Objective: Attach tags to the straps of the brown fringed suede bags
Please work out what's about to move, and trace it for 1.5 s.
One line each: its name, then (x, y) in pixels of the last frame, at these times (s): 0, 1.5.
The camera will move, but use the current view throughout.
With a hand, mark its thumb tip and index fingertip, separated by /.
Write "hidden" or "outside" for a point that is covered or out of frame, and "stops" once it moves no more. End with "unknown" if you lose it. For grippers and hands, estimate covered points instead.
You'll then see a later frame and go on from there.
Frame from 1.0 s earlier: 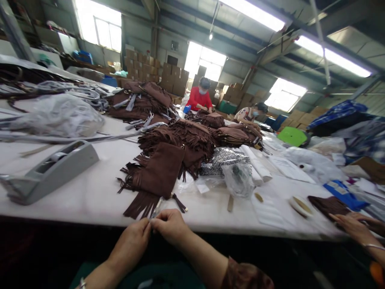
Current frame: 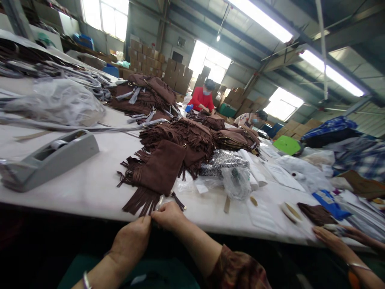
plastic-wrapped bag strap: (157, 206) (138, 248)
left hand: (140, 227)/(149, 227) (149, 219)/(153, 224)

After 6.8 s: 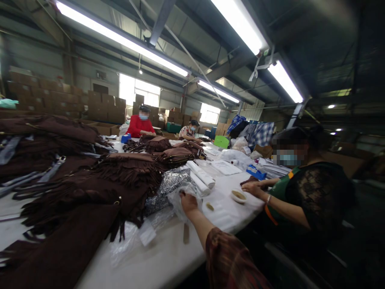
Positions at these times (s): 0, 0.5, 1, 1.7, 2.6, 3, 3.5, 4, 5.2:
brown fringed suede bag: (63, 245) (44, 266) outside outside (38, 286) (40, 285) (38, 286) outside outside
small clear plastic sleeve: hidden (175, 223) outside outside outside outside outside outside outside
right hand: (183, 194)/(182, 195) (173, 226)/(173, 227) (143, 275)/(146, 272) outside outside outside outside outside outside

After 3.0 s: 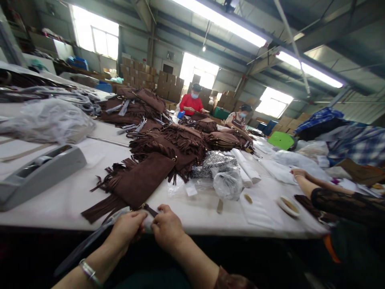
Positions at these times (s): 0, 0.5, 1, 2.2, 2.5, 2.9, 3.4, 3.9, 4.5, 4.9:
brown fringed suede bag: (143, 179) (141, 180) (137, 183) (133, 188) stops
small clear plastic sleeve: (149, 226) (145, 228) (140, 234) (141, 268) (141, 269) (145, 266) (141, 258) (139, 254) (179, 260) (192, 251)
right hand: (155, 226)/(151, 226) (150, 226)/(146, 230) (142, 242)/(137, 245) (144, 258)/(140, 263) (143, 256)/(140, 264) (146, 253)/(144, 239) (142, 243)/(141, 251) (142, 237)/(138, 245) (177, 239)/(177, 247) (191, 236)/(193, 242)

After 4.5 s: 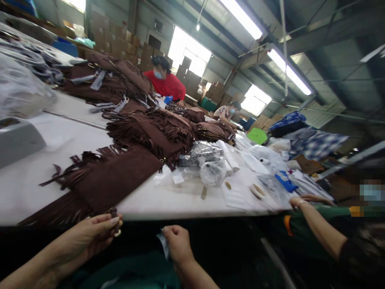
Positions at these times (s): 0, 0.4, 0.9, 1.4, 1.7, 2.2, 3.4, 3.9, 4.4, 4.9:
small clear plastic sleeve: (164, 245) (177, 235) (174, 252) (131, 239) (126, 236) (129, 235) (119, 247) (113, 241) (108, 236) (109, 231)
left hand: (121, 223)/(119, 219) (117, 224)/(117, 217) (123, 225)/(120, 218) (124, 220)/(117, 222) (122, 219)/(119, 224) (122, 217)/(118, 224) (124, 217)/(117, 225) (111, 215)/(109, 225) (108, 228)/(107, 239) (107, 224)/(108, 234)
right hand: (162, 226)/(162, 233) (176, 222)/(178, 227) (177, 240)/(173, 229) (132, 233)/(135, 211) (124, 231)/(126, 220) (133, 232)/(131, 236) (117, 236)/(125, 240) (106, 226)/(115, 233) (109, 216)/(115, 225) (118, 226)/(116, 232)

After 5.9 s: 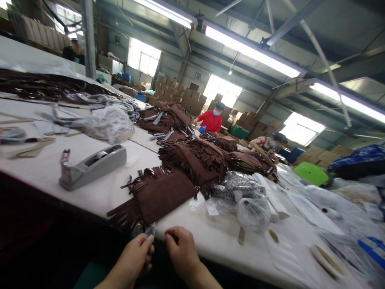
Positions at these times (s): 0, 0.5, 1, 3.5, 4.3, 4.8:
left hand: (158, 234)/(152, 242) (151, 247)/(150, 250) unknown
right hand: (169, 237)/(163, 239) (145, 248)/(142, 238) (146, 242)/(152, 238) (268, 204)/(266, 206) (268, 225)/(268, 230) (193, 244)/(191, 253)

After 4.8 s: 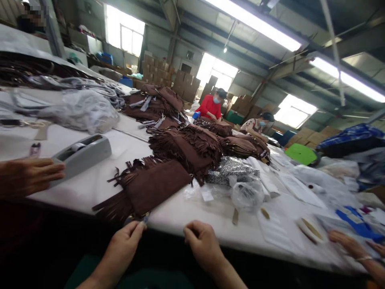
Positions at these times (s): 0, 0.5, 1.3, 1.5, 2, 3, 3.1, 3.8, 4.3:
small clear plastic sleeve: (145, 221) (142, 223) (142, 221) (141, 222) (142, 228) (138, 232) (138, 233) hidden hidden
left hand: (146, 222)/(146, 229) (142, 227)/(144, 236) (136, 234)/(141, 236) (137, 229)/(140, 235) (138, 231)/(137, 236) (140, 231)/(138, 247) (141, 231)/(137, 248) (136, 236)/(139, 244) (135, 237)/(139, 245)
right hand: (186, 231)/(184, 240) (146, 224)/(146, 231) (142, 229)/(144, 233) (144, 231)/(143, 235) (145, 235)/(140, 235) (143, 231)/(135, 232) (141, 233)/(135, 239) (136, 233)/(137, 234) (132, 235)/(137, 235)

